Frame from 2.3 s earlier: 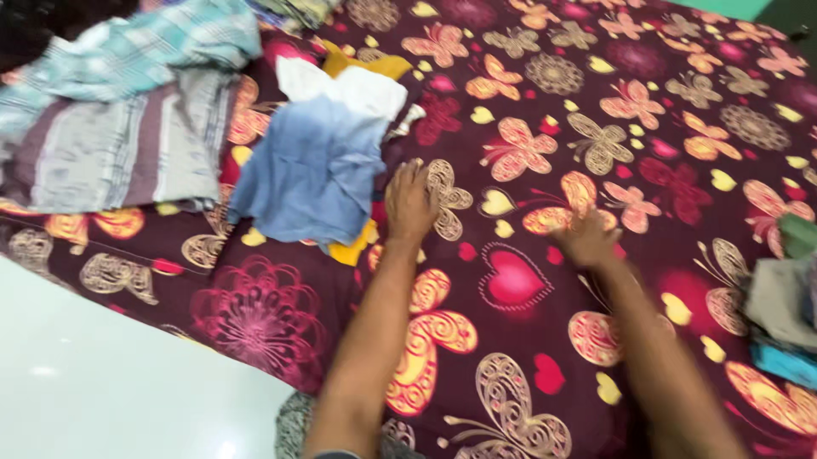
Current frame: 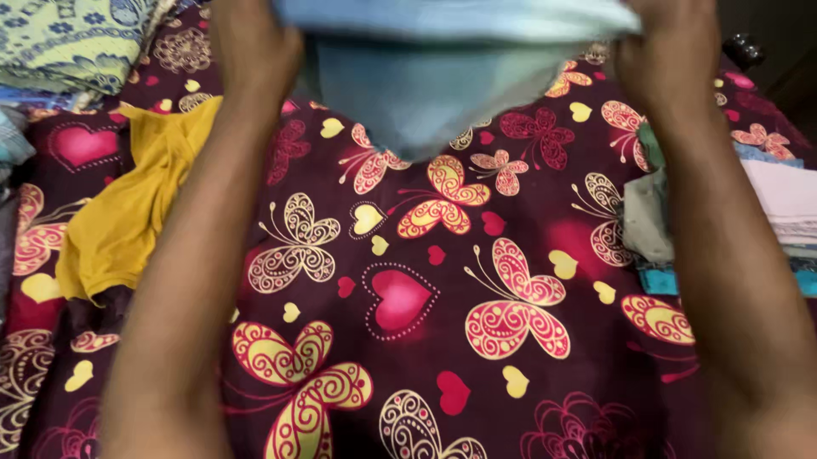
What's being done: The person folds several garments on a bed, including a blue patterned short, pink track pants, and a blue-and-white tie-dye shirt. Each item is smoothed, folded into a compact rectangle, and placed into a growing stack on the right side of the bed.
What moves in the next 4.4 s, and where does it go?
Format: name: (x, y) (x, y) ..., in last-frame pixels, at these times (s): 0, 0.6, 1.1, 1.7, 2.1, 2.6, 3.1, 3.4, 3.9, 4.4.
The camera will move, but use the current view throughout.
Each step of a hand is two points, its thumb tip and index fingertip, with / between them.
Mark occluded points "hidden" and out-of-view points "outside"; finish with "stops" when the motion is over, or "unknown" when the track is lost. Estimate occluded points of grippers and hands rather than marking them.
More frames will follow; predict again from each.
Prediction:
blue-and-white tie-dye shirt: (440, 57) (451, 265) (449, 263) (436, 243) (448, 252) (443, 254) (448, 242) (439, 241) (443, 248) (446, 215)
right hand: (626, 61)/(621, 31) (554, 189)/(557, 188) (535, 174)/(540, 164) (558, 296)/(539, 254) (616, 317)/(597, 304) (532, 164)/(544, 158) (538, 145)/(549, 141) (528, 165)/(548, 128) (610, 328)/(582, 299) (595, 216)/(584, 219)

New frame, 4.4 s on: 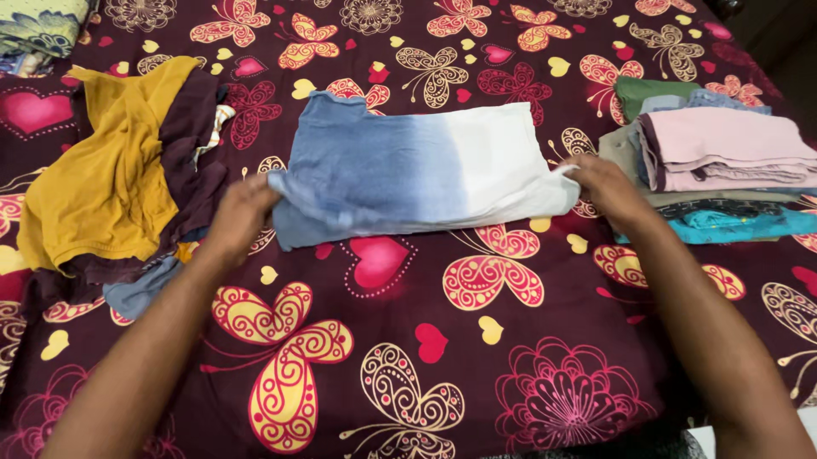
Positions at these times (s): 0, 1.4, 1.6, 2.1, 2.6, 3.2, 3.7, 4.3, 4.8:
blue-and-white tie-dye shirt: (419, 172) (418, 216) (412, 219) (414, 220) (415, 217) (406, 209) (406, 212) (413, 215) (406, 220)
left hand: (279, 191)/(291, 192) (278, 266)/(272, 233) (299, 215)/(276, 185) (324, 188)/(327, 181) (305, 228)/(263, 205) (272, 255)/(261, 246) (269, 279)/(260, 246) (263, 280)/(280, 257) (288, 295)/(277, 252)
right hand: (568, 173)/(558, 176) (562, 235)/(568, 223) (526, 192)/(544, 182) (524, 201)/(535, 200) (521, 206)/(545, 177) (539, 222)/(550, 198) (542, 220)/(545, 197) (538, 247)/(548, 186) (544, 257)/(525, 212)

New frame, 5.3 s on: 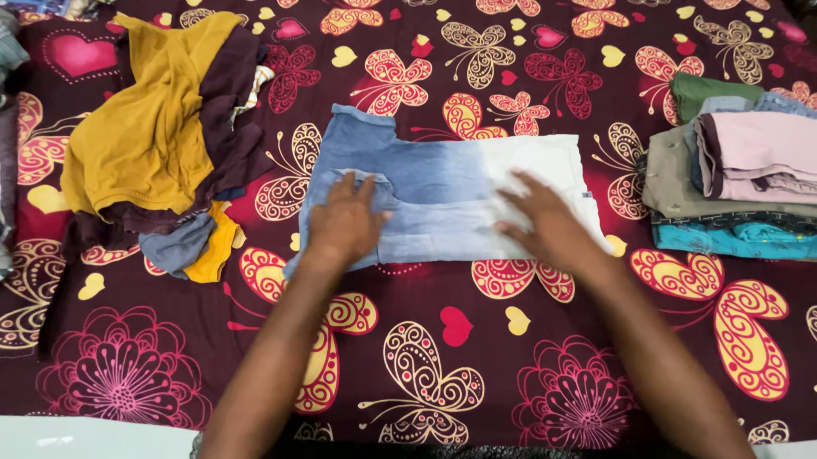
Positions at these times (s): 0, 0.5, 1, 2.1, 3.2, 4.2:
blue-and-white tie-dye shirt: (444, 200) (449, 196) (450, 197) (457, 197) (455, 207) (451, 219)
left hand: (386, 214)/(367, 175) (409, 210)/(363, 168) (409, 213)/(358, 165) (400, 207)/(346, 165) (360, 147)/(365, 137) (334, 185)/(302, 181)
right hand: (500, 231)/(504, 188) (543, 208)/(591, 173) (464, 229)/(497, 184) (393, 174)/(403, 157) (557, 152)/(566, 141) (577, 177)/(600, 176)

